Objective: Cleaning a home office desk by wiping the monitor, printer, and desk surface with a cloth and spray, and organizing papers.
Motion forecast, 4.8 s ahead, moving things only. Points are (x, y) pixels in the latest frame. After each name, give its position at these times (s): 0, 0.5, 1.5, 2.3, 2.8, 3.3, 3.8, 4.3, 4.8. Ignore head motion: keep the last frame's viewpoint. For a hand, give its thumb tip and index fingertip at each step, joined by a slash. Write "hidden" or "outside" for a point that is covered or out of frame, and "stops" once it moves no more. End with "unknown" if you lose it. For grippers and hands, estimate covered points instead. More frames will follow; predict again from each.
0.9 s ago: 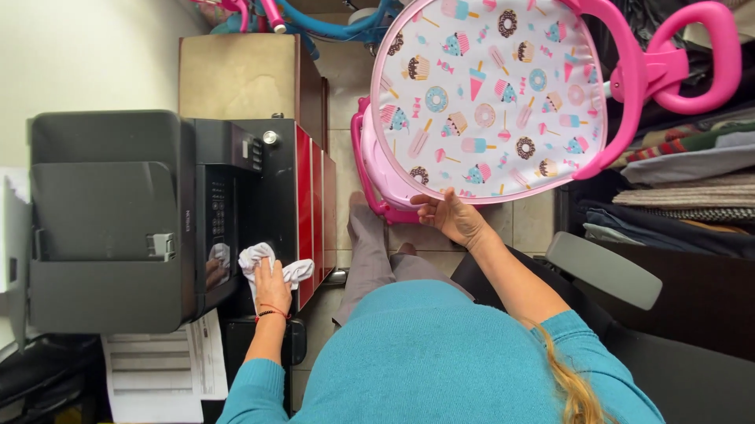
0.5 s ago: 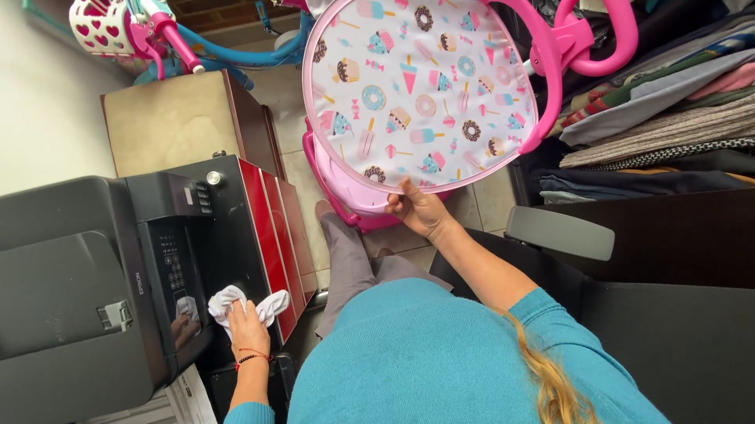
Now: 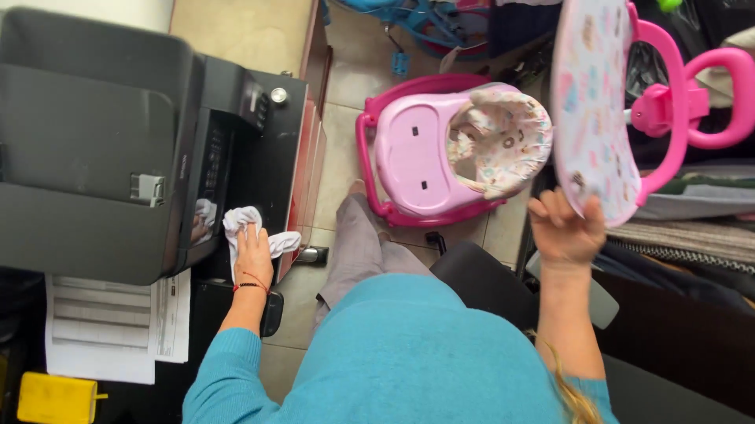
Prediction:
white cleaning cloth: (252, 231) (251, 227) (254, 231) (254, 230) (253, 228) (312, 187) (277, 200) (272, 143) (267, 230)
pink baby walker with patterned canopy: (460, 147) (480, 149) (438, 129) (450, 146) (429, 148) stops
left hand: (255, 252)/(263, 230) (257, 251)/(262, 228) (262, 249)/(261, 229) (261, 249)/(262, 228) (255, 238)/(258, 232) (323, 230)/(306, 184) (251, 260)/(249, 237) (255, 277)/(261, 263) (278, 329)/(279, 314)
right hand: (593, 202)/(578, 214) (638, 258)/(620, 250) (499, 79)/(469, 87) (448, 88)/(435, 95) (374, 173)/(369, 174) (312, 202)/(319, 166) (269, 231)/(254, 227) (271, 179)/(263, 140) (289, 220)/(268, 228)

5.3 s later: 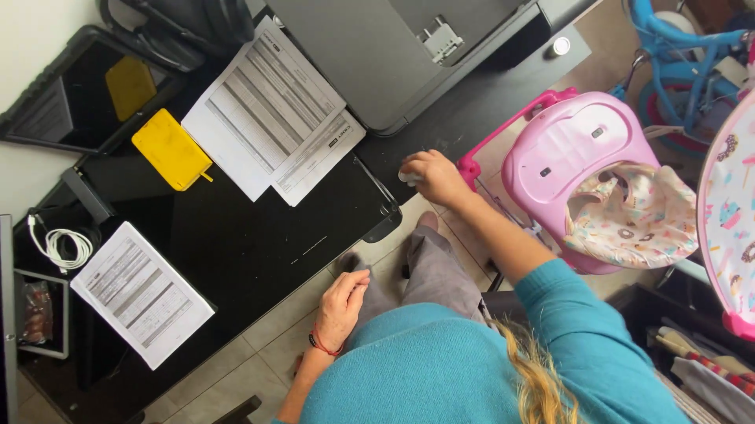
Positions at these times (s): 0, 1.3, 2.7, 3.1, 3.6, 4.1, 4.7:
white cleaning cloth: (408, 177) (385, 219) (219, 318) (125, 389) outside (67, 357) outside
left hand: (362, 286)/(369, 273) (256, 345)/(266, 337) outside outside outside outside outside
right hand: (418, 185)/(401, 173) (373, 240)/(380, 222) (239, 334)/(216, 325) (142, 395)/(120, 395) outside (82, 372)/(44, 361) outside

